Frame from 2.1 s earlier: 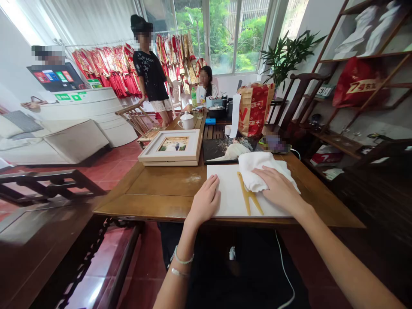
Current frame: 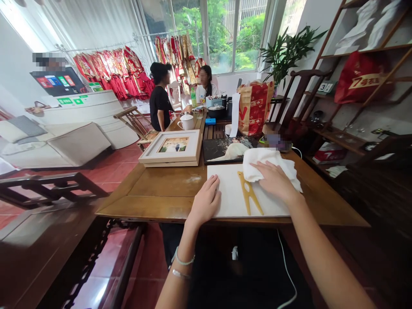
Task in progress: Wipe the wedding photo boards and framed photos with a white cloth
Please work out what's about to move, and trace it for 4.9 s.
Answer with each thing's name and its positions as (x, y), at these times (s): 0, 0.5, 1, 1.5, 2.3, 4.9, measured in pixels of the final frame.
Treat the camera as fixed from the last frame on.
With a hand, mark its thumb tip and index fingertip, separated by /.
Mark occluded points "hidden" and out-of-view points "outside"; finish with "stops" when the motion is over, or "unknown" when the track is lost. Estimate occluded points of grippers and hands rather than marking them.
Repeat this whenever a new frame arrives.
white cloth: (269, 168) (233, 176) (281, 192) (299, 182) (320, 187) (320, 187)
white wedding photo board with yellow stand: (249, 191) (249, 191) (250, 192) (246, 198) (193, 156) (304, 166)
right hand: (264, 179)/(251, 166) (235, 195)/(218, 180) (287, 209)/(267, 198) (301, 198)/(282, 181) (281, 218)/(278, 192) (341, 188)/(328, 172)

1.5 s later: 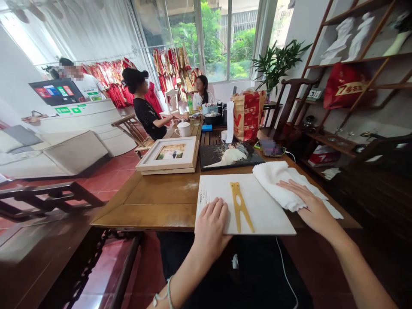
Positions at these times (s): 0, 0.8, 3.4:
white cloth: (290, 187) (302, 192) (302, 192)
white wedding photo board with yellow stand: (242, 203) (189, 164) (297, 171)
left hand: (232, 230)/(230, 207) (174, 188)/(176, 188) unknown
right hand: (295, 202)/(276, 186) (274, 223)/(271, 197) (330, 191)/(318, 176)

